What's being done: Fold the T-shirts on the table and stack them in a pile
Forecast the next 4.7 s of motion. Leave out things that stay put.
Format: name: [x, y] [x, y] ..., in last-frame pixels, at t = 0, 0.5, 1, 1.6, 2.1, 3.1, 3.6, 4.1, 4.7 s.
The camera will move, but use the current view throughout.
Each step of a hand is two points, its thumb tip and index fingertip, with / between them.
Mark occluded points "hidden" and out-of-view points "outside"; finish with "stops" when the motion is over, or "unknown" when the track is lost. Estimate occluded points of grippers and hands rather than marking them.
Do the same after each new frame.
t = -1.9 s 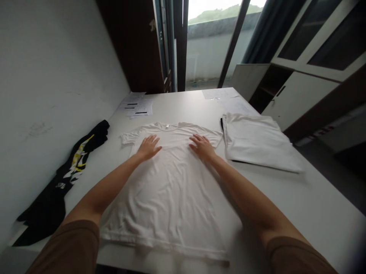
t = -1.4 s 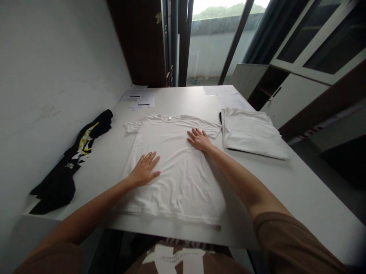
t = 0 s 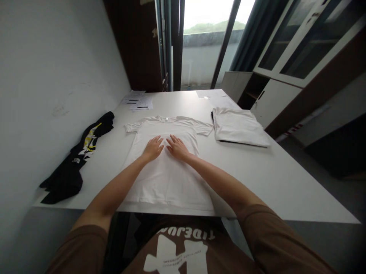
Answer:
left hand: [162, 147]/[163, 140] [159, 140]/[156, 133] [168, 136]/[168, 130] [164, 127]/[161, 122] [155, 125]/[152, 121] [165, 130]/[162, 125] [163, 129]/[158, 124] [164, 137]/[162, 131] [161, 145]/[159, 137]
right hand: [168, 147]/[167, 139] [173, 141]/[176, 134] [171, 136]/[171, 130] [177, 128]/[179, 123] [180, 125]/[181, 121] [175, 123]/[177, 119] [182, 127]/[184, 122] [181, 135]/[183, 129] [173, 143]/[174, 135]

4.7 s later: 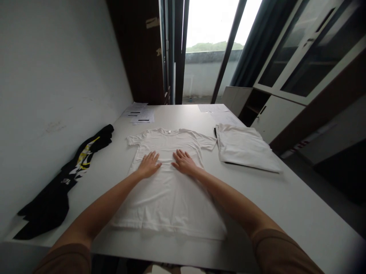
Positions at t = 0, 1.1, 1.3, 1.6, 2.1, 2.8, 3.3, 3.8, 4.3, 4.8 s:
left hand: [160, 164]/[158, 155] [156, 180]/[154, 167] [153, 183]/[152, 169] [164, 198]/[165, 180] [162, 216]/[165, 194] [143, 204]/[143, 186] [152, 206]/[153, 188] [158, 192]/[157, 177] [157, 179]/[154, 167] [151, 181]/[150, 169]
right hand: [173, 163]/[175, 153] [175, 177]/[177, 164] [178, 181]/[179, 167] [176, 196]/[175, 178] [181, 216]/[179, 193] [181, 221]/[179, 197] [179, 202]/[179, 183] [182, 187]/[183, 173] [181, 175]/[184, 164] [201, 161]/[202, 155]

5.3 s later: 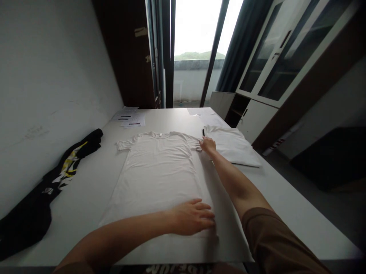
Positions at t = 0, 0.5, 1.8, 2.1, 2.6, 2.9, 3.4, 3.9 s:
white T-shirt: [160, 175] [160, 175] [150, 175] stops
left hand: [207, 227]/[214, 224] [213, 225]/[216, 224] [167, 222]/[165, 220] [165, 224]/[165, 222] [163, 230]/[164, 223] [166, 209]/[168, 203] [167, 216]/[174, 195] [168, 220]/[175, 194]
right hand: [201, 141]/[203, 138] [200, 140]/[203, 139] [158, 128]/[158, 127] [157, 128]/[157, 127] [153, 132]/[152, 132] [161, 136]/[160, 136] [169, 138]/[170, 133] [160, 141]/[163, 136]

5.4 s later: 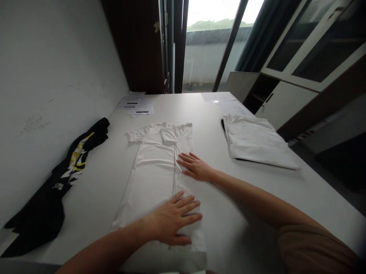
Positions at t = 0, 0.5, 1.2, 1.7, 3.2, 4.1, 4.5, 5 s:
white T-shirt: [164, 172] [164, 172] [164, 172] [164, 172] [164, 172] [164, 172] [160, 181] [163, 180]
left hand: [192, 246]/[203, 218] [196, 245]/[209, 232] [208, 255]/[217, 227] [203, 252]/[215, 228] [139, 163]/[141, 157] [130, 215]/[135, 193] [127, 219]/[133, 200] [132, 217]/[141, 205]
right hand: [183, 173]/[177, 161] [182, 163]/[178, 153] [185, 155]/[184, 145] [191, 142]/[187, 137] [188, 136]/[185, 132] [138, 145]/[137, 142] [125, 137]/[129, 130] [142, 120]/[143, 120]

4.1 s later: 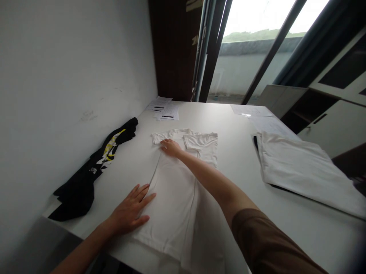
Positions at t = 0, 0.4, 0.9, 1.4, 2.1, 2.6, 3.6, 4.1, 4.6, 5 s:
white T-shirt: [183, 186] [180, 188] [184, 189] [199, 190] [199, 188] [203, 187] [200, 184] stops
left hand: [148, 215]/[156, 195] [145, 218]/[153, 201] [152, 218]/[161, 209] [196, 249]/[206, 245] [205, 254]/[218, 256] [206, 261]/[219, 263] [209, 235]/[217, 212] [209, 247]/[218, 220] [207, 247]/[217, 220] [207, 234]/[215, 208]
right hand: [162, 148]/[161, 144] [152, 138]/[156, 132] [170, 125]/[170, 125] [205, 126]/[206, 126] [206, 135]/[200, 132] [216, 140]/[212, 137] [218, 142]/[216, 137] [206, 136]/[208, 132] [203, 144]/[204, 138] [203, 144]/[204, 138]

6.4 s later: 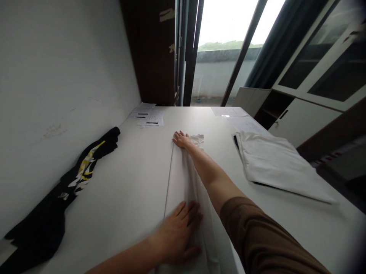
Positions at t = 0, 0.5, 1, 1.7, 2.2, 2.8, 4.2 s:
left hand: [201, 255]/[203, 216] [202, 254]/[204, 216] [200, 252]/[203, 217] [201, 254]/[205, 220] outside/[214, 242] unknown
right hand: [173, 140]/[174, 134] [170, 147]/[171, 139] [168, 149]/[170, 141] [169, 161]/[171, 151] [189, 172]/[188, 160] [194, 166]/[196, 155] [194, 199]/[191, 182]

